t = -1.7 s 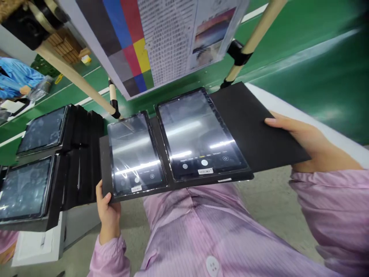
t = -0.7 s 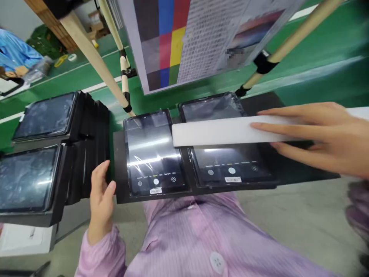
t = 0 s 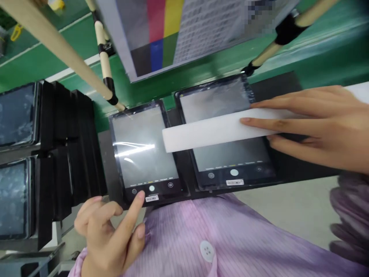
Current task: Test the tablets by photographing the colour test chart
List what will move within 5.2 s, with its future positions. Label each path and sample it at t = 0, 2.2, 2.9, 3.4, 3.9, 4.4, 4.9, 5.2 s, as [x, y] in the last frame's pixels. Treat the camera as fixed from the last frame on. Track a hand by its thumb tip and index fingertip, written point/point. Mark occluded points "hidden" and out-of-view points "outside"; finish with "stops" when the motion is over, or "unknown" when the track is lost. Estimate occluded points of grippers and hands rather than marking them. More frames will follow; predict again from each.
black tablet with screen film: [145, 152] [145, 152] [128, 169] [146, 110] [192, 96] [211, 99] hidden hidden
white foam strip: [265, 123] [358, 164] stops
left hand: [140, 217]/[148, 193] [111, 182]/[107, 169] unknown
right hand: [260, 134]/[242, 122] [336, 181]/[294, 153] unknown

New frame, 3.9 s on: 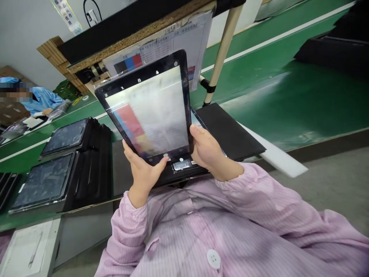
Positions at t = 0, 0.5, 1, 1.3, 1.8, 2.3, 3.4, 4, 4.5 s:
black tablet with screen film: [149, 110] [150, 108] [151, 106] [149, 118] [161, 140] [138, 161] [133, 163] stops
black tablet with screen film: [190, 146] [190, 146] [190, 146] [190, 146] [190, 146] [190, 146] [168, 126] [159, 115] [158, 111]
left hand: [166, 156]/[124, 140] [168, 157]/[126, 140] [172, 159]/[126, 140] [128, 155]/[125, 140] [133, 160]/[128, 148] [116, 163]/[114, 157] unknown
right hand: [189, 124]/[180, 130] [191, 125]/[178, 129] [192, 124]/[179, 128] [196, 129]/[177, 122] [184, 123]/[178, 84] [221, 121]/[214, 116] [204, 144]/[210, 103] [205, 111]/[185, 114] [204, 111]/[184, 114]

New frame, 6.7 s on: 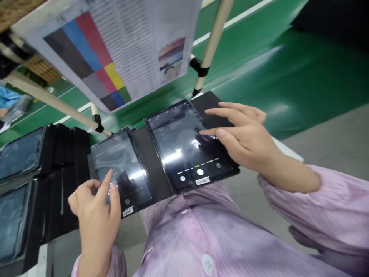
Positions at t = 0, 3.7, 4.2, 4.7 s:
white foam strip: [280, 148] hidden hidden [198, 139]
left hand: [115, 183]/[114, 172] [144, 205]/[140, 189] [139, 208]/[138, 193] [140, 213]/[144, 196]

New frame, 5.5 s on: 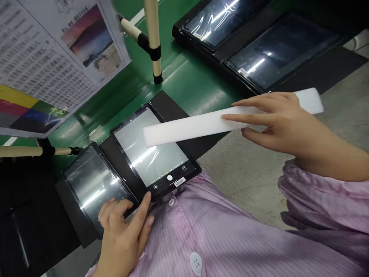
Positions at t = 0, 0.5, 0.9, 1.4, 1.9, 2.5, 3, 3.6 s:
white foam strip: [234, 118] [187, 100] [216, 138] stops
black tablet with screen film: [98, 187] [98, 187] [101, 185] [96, 193] [95, 191] [65, 163] [60, 167] [56, 232]
left hand: [143, 212]/[148, 197] [124, 224]/[123, 210] [89, 235]/[80, 225] [68, 238]/[76, 243] [72, 234]/[64, 214] [115, 210]/[37, 221] [123, 201]/[38, 223] [32, 269]/[20, 242]
right hand: [238, 122]/[222, 118] [202, 125]/[207, 109] [195, 171]/[185, 170] [188, 172]/[171, 169] [110, 192]/[103, 163] [104, 177]/[104, 157] [102, 178]/[106, 161] unknown

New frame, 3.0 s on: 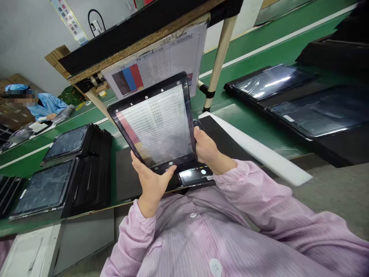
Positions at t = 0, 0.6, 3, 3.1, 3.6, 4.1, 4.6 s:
black tablet with screen film: [156, 127] [152, 149] [132, 173] stops
black tablet with screen film: [197, 158] [197, 158] [200, 151] [193, 151] [161, 126] [159, 126] [158, 126]
left hand: [175, 164]/[131, 151] [125, 168]/[123, 154] [173, 163]/[165, 155] [169, 159]/[159, 152] [173, 169]/[133, 153] [176, 168]/[131, 155] [176, 169]/[131, 156]
right hand: [194, 125]/[177, 134] [190, 138]/[176, 104] [211, 136]/[206, 133] [204, 137]/[204, 131] [201, 120]/[176, 127] [198, 123]/[174, 130] [198, 121]/[174, 132]

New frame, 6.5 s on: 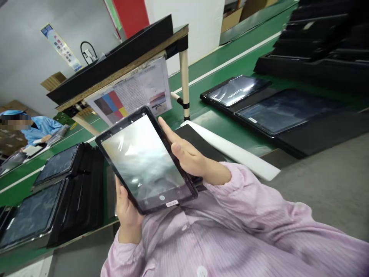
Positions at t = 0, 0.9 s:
black tablet with screen film: [145, 160] [170, 159]
left hand: [121, 185]/[115, 171] [129, 184]/[131, 173]

